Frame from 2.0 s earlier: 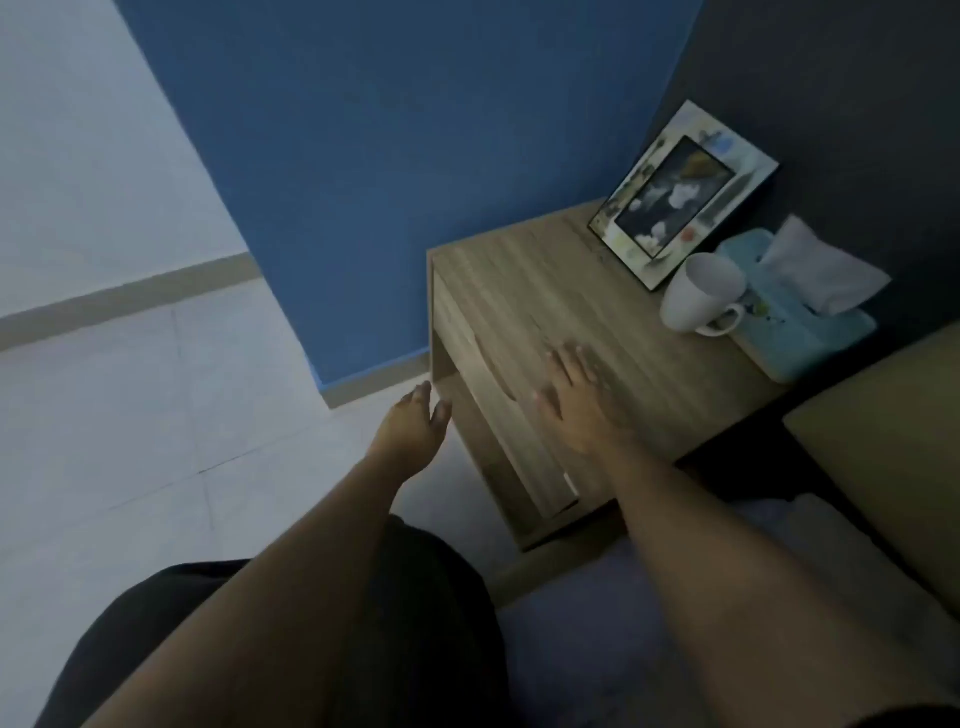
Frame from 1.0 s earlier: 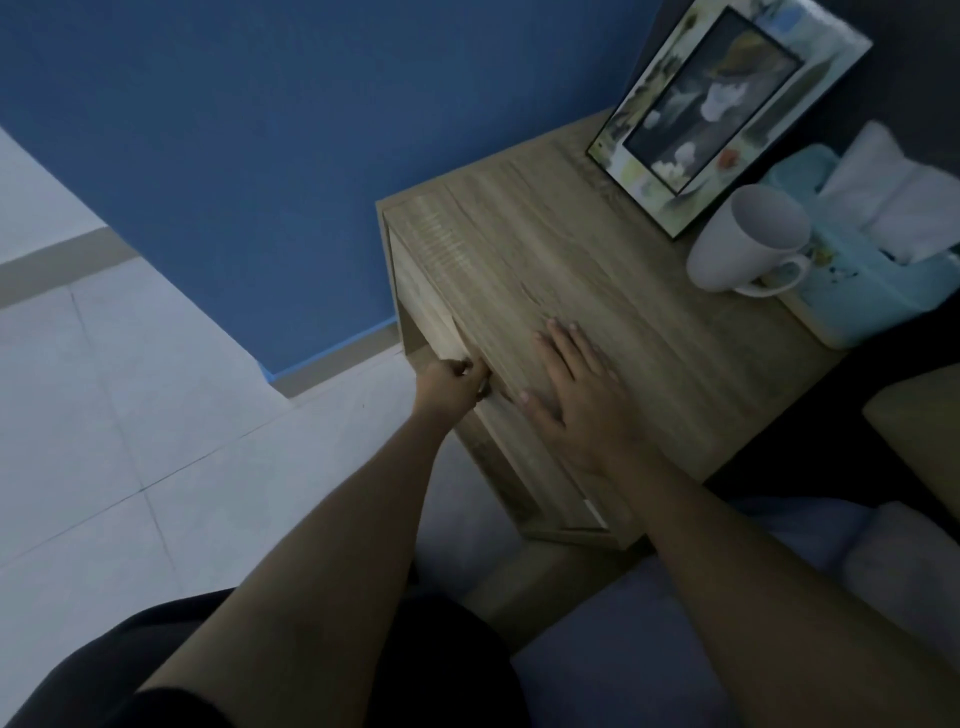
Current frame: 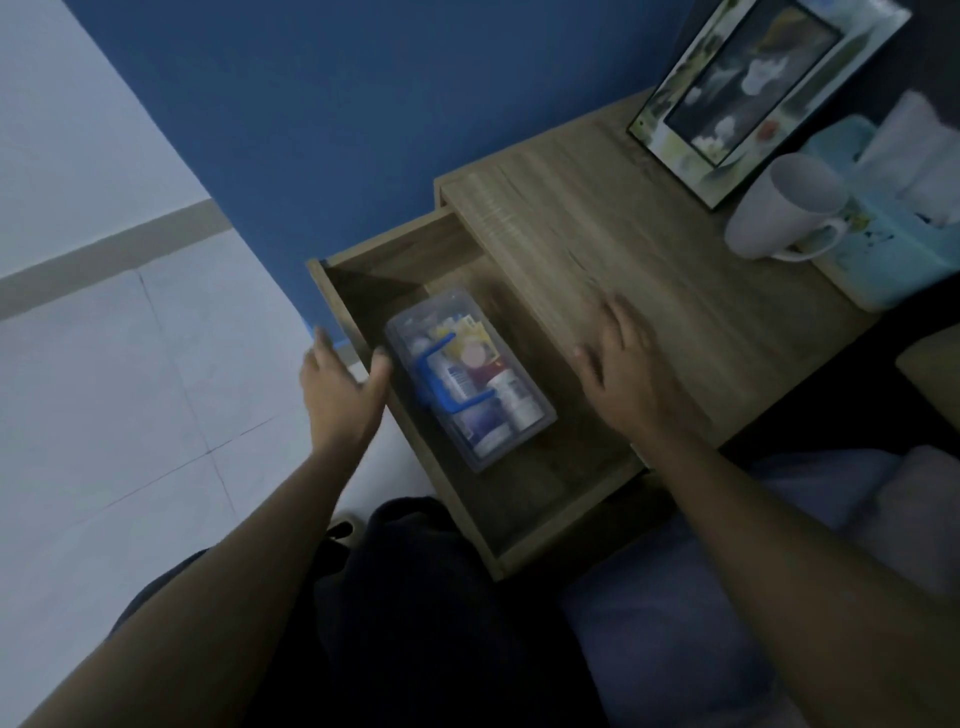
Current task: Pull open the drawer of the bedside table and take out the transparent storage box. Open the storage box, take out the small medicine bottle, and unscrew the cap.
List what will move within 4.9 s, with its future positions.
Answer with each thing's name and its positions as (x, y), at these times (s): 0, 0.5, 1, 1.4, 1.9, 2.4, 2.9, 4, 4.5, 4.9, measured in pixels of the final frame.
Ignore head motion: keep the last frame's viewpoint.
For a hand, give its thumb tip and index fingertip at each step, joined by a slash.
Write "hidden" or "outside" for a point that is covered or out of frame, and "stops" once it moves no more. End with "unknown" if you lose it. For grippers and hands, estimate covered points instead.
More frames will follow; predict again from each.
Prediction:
transparent storage box with blue handle: (470, 377) (469, 376) (464, 357) (486, 248) (573, 168) (573, 184) (569, 184) (578, 189) stops
left hand: (383, 348)/(330, 326) (442, 324)/(431, 302) (432, 298)/(409, 292) (412, 152)/(365, 153) (498, 151)/(476, 143) (493, 151)/(455, 169) (567, 223)/(565, 240) (486, 217)/(474, 176) (484, 203)/(476, 168) (486, 202)/(471, 165)
right hand: (577, 344)/(600, 302) (479, 404)/(550, 402) (466, 395)/(559, 383) (527, 283)/(621, 265) (633, 163)/(659, 147) (632, 177)/(663, 128) (607, 192)/(616, 156) (716, 18)/outside (695, 62)/outside (617, 123)/(600, 91)

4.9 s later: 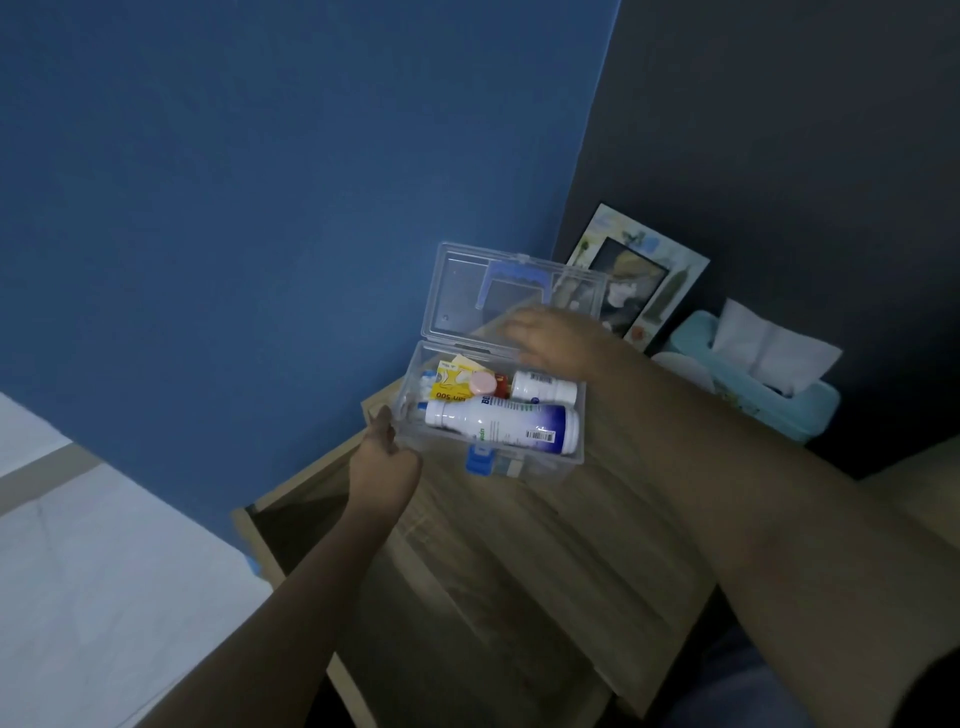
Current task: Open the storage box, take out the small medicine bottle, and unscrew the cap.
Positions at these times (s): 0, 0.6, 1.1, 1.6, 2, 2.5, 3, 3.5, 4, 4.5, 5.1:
small clear medicine bottle: (482, 386) (479, 382) (501, 411) (571, 521) (627, 582) (668, 599) (693, 610) (705, 603) (687, 586) (620, 565) (611, 569)
pink bottle cap: (482, 383) (478, 380) (499, 407) (582, 531) (667, 630) (724, 662) (729, 634) (743, 631) (705, 602) (618, 560) (569, 554)
left hand: (409, 440)/(392, 403) (406, 436)/(391, 403) (416, 396)/(426, 384) (604, 529)/(557, 482) (669, 590)/(607, 527) (706, 569)/(641, 581) (728, 609)/(645, 548) (753, 605)/(674, 508) (717, 547)/(624, 545) (623, 519)/(578, 557) (577, 567)/(563, 537)
right hand: (515, 355)/(496, 329) (484, 386)/(468, 367) (491, 437)/(500, 362) (532, 550)/(603, 412) (582, 631)/(592, 499) (641, 608)/(655, 523) (651, 630)/(670, 530) (671, 624)/(694, 534) (657, 604)/(679, 526) (611, 574)/(629, 533) (601, 587)/(614, 563)

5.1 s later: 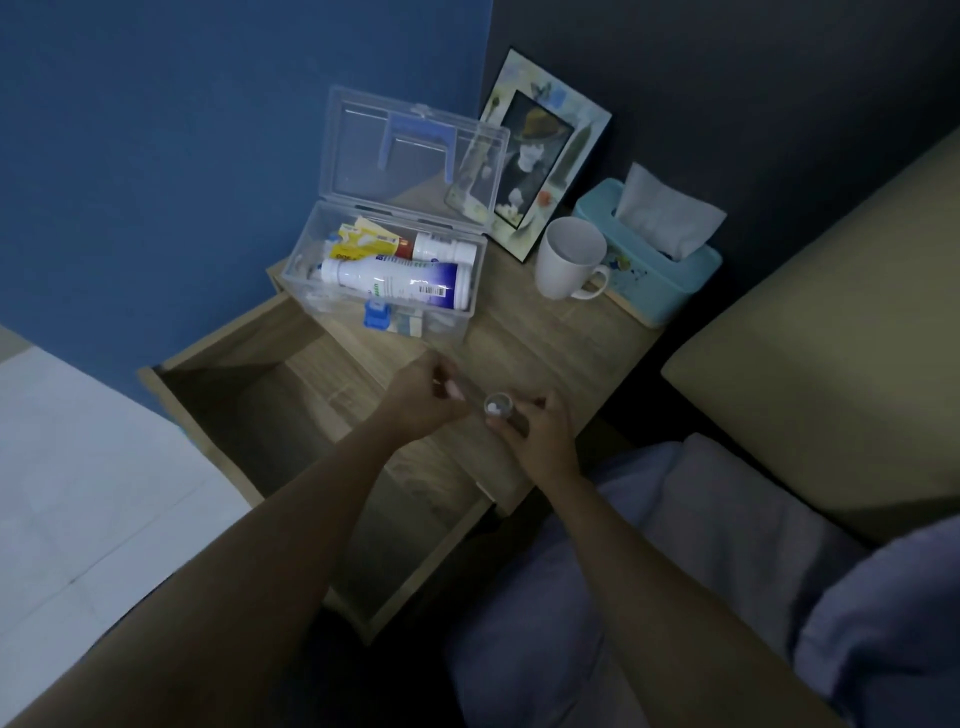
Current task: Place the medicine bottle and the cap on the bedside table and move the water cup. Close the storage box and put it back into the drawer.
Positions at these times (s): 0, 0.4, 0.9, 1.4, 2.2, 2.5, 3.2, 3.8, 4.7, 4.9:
white mug: (569, 258) (569, 258) (569, 258) (569, 258) (565, 255) (546, 293) (524, 323) (515, 322) stops
left hand: (462, 401)/(453, 379) (475, 399)/(468, 373) (481, 407)/(462, 360) (451, 397)/(436, 356) (450, 397)/(438, 354) (451, 396)/(437, 356) (451, 398)/(437, 355) (437, 372)/(429, 330) (308, 261)/(292, 262) (308, 262)/(294, 259)
right hand: (488, 421)/(504, 405) (494, 415)/(510, 392) (490, 417)/(513, 392) (594, 317)/(596, 319) (608, 255)/(583, 269) (581, 304)/(571, 311) (558, 338)/(548, 347) (607, 274)/(601, 284) (482, 184)/(499, 181) (478, 155)/(500, 147)

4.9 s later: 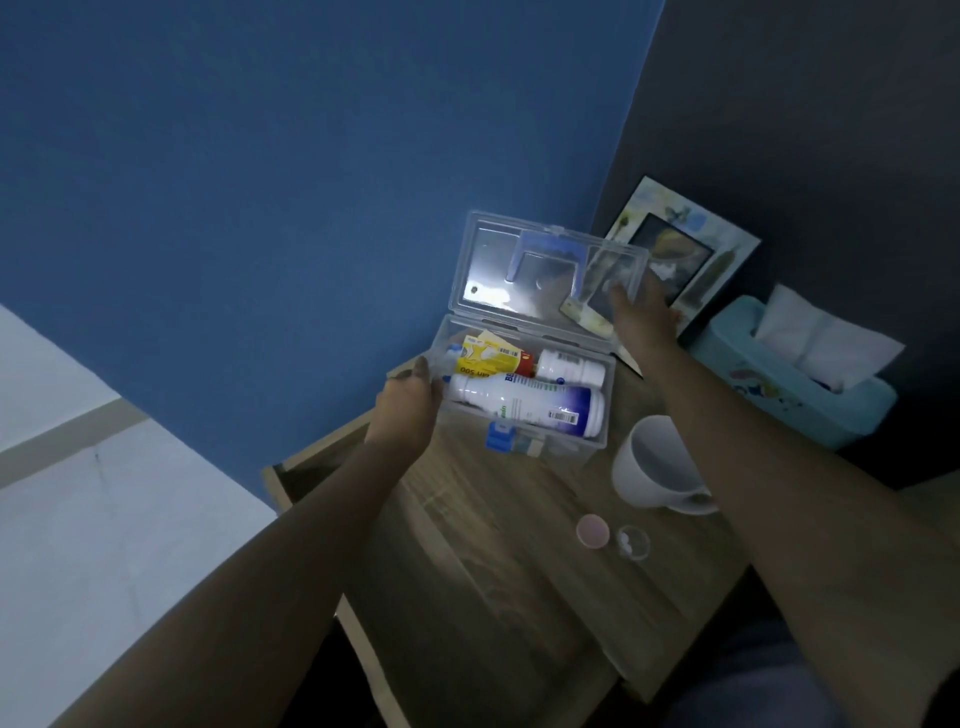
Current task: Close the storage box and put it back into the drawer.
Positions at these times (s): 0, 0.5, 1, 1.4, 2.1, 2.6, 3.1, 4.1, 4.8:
left hand: (437, 377)/(420, 370) (429, 370)/(421, 384) (415, 327)/(436, 369) (449, 368)/(443, 380) (445, 365)/(441, 383) (445, 367)/(440, 387) (442, 429)/(429, 431) (497, 436)/(505, 451) (402, 369)/(412, 395)
right hand: (615, 279)/(633, 268) (651, 247)/(641, 279) (580, 394)/(582, 350) (543, 426)/(550, 362) (493, 462)/(533, 358) (509, 428)/(535, 361) (511, 420)/(532, 364) stops

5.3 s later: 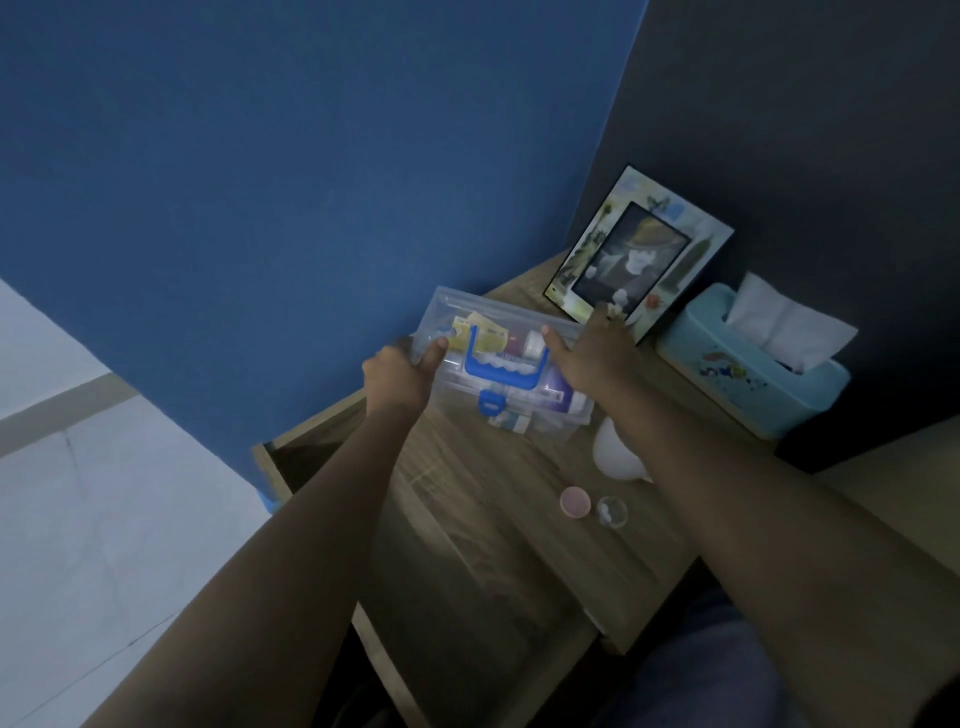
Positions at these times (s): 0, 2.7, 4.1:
wooden drawer: (435, 558) (435, 558) (430, 461)
transparent storage box with blue handle: (502, 362) (413, 524) hidden
left hand: (441, 332)/(420, 350) (349, 459)/(342, 459) (405, 396)/(413, 411)
right hand: (548, 328)/(602, 311) (411, 566)/(498, 539) (440, 527)/(495, 460)

